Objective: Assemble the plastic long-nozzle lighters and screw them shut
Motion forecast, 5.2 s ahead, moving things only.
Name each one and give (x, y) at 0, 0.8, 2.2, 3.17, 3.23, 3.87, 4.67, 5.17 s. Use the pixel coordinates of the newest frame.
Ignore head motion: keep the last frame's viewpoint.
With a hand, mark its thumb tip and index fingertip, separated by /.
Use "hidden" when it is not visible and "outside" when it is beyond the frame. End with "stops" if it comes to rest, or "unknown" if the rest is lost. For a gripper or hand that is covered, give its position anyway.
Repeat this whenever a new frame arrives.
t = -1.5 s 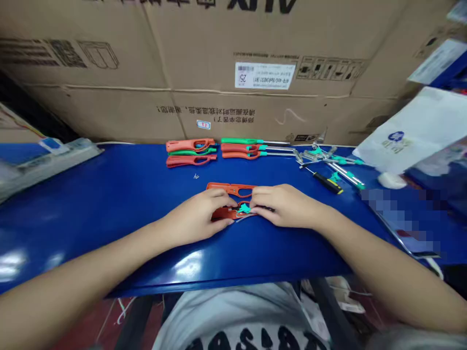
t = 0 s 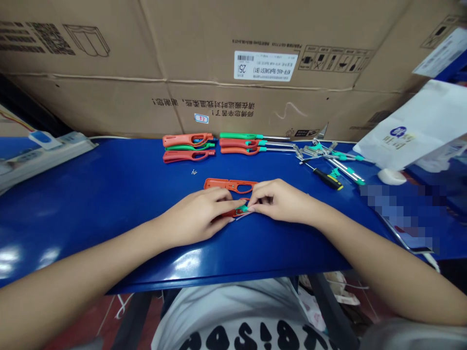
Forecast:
small clear lighter gas tank: hidden hidden hidden hidden hidden (311, 153) (240, 187) (241, 202)
left hand: (230, 217)/(245, 207) (234, 216)/(241, 211) (230, 209)/(240, 201) (228, 211)/(232, 207) (228, 211)/(232, 207) (227, 210)/(232, 208) (241, 196)/(240, 189) (243, 206)/(245, 205)
right hand: (251, 209)/(250, 213) (248, 209)/(251, 207) (331, 167)/(330, 159) (352, 161)/(350, 162) (351, 163)/(349, 163) (309, 155)/(306, 152) (248, 193)/(246, 187) (243, 203)/(245, 200)

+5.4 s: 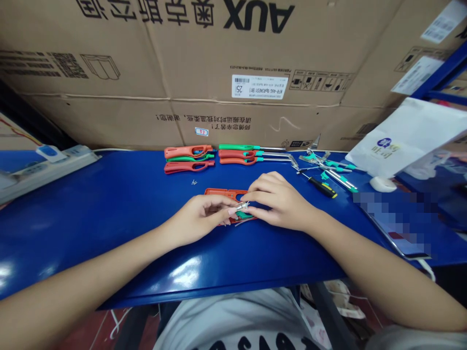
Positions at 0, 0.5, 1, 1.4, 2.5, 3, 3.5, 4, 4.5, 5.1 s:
left hand: (240, 213)/(243, 211) (240, 219)/(244, 222) (237, 211)/(236, 216) (237, 216)/(233, 213) (235, 215)/(231, 212) (236, 216)/(232, 214) (236, 220)/(235, 216) (238, 219)/(235, 215) (238, 215)/(234, 212) (239, 211)/(237, 207)
right hand: (245, 211)/(243, 205) (245, 219)/(243, 211) (245, 220)/(247, 211) (246, 225)/(245, 224) (239, 214)/(241, 217) (238, 215)/(240, 218) (240, 216)/(241, 220) (241, 217)/(243, 219) (240, 207)/(243, 209) (239, 205)/(244, 208)

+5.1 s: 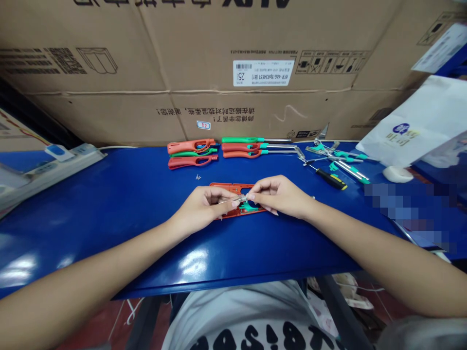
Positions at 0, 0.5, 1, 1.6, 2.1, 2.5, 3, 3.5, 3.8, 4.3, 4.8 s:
small clear lighter gas tank: (236, 199) (238, 200) (238, 199) (238, 199) (238, 199) (237, 199) (238, 200) (235, 201) (233, 207) (231, 211) (230, 209)
left hand: (244, 205)/(242, 201) (243, 207)/(243, 202) (244, 205)/(243, 201) (244, 204)/(241, 201) (244, 206)/(242, 202) (244, 203)/(241, 200) (243, 205)/(242, 202) (242, 206)/(245, 201) (238, 210)/(243, 208) (231, 212)/(236, 212) (229, 213)/(233, 213)
right hand: (245, 199)/(250, 202) (246, 199)/(249, 201) (245, 196)/(249, 202) (246, 194)/(248, 200) (246, 198)/(248, 201) (247, 197)/(248, 199) (248, 197)/(250, 200) (249, 207)/(242, 195) (246, 211)/(241, 206) (253, 214)/(240, 201) (262, 235)/(237, 210)

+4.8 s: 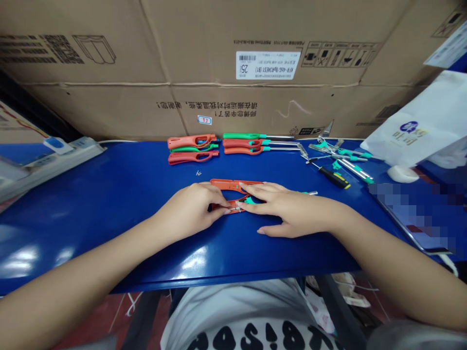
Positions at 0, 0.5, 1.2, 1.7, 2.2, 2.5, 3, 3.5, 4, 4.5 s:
orange lighter cover half: (236, 185) (236, 185) (236, 185) (236, 184) (246, 174) (245, 186) (244, 198) stops
left hand: (229, 209)/(233, 210) (228, 209)/(232, 210) (234, 209)/(242, 208) (235, 208)/(247, 199) (228, 191)/(236, 179) (230, 191)/(237, 176) (238, 210)/(239, 197) (233, 210)/(235, 203) stops
right hand: (262, 233)/(237, 207) (261, 223)/(238, 201) (267, 204)/(263, 206) (262, 193)/(254, 192) (264, 179)/(265, 179) (262, 186)/(261, 181) (259, 206)/(250, 192) (257, 210)/(248, 197) (256, 212)/(247, 196) (257, 208)/(249, 199)

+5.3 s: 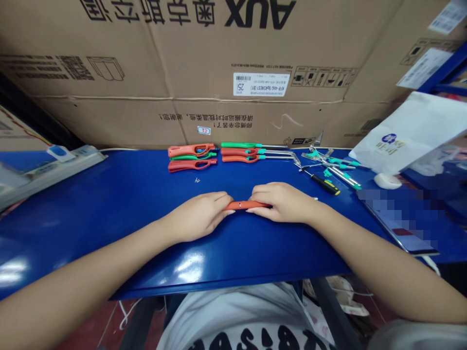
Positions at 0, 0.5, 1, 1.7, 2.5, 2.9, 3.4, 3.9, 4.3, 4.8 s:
orange lighter body with long metal nozzle: (239, 207) (237, 199) (241, 205) (236, 211) (235, 205) (225, 187) (232, 199) (231, 202) (233, 210) (233, 202)
orange lighter cover half: (239, 203) (237, 196) (241, 201) (236, 208) (235, 202) (225, 184) (232, 195) (230, 199) (233, 207) (233, 199)
left hand: (232, 211)/(231, 212) (229, 206)/(229, 203) (238, 205)/(234, 213) (236, 217)/(229, 219) (230, 209)/(233, 201) (220, 194)/(223, 189) (225, 203)/(230, 193) (240, 211)/(226, 221) (234, 217)/(229, 221) (232, 210)/(235, 203)
right hand: (252, 211)/(253, 209) (256, 201)/(259, 202) (251, 211)/(243, 201) (246, 214)/(243, 209) (252, 207)/(258, 206) (271, 183)/(269, 178) (258, 197)/(260, 200) (260, 198)/(257, 196) (258, 203)/(256, 204) (257, 198)/(255, 198)

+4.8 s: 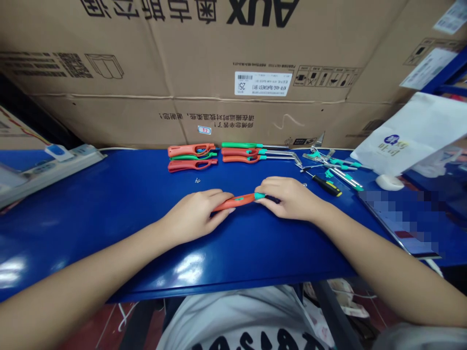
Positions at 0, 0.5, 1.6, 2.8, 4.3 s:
orange lighter body with long metal nozzle: (234, 203) (243, 200) (244, 206) (249, 207) (247, 208)
orange lighter cover half: (234, 200) (242, 197) (243, 203) (248, 205) (247, 206)
black and yellow screwdriver: (324, 184) (324, 184) (320, 177) (253, 175) (221, 175)
right hand: (258, 199)/(256, 199) (271, 194)/(276, 193) (328, 185)/(321, 179) (255, 183)/(251, 172) (232, 175)/(233, 175)

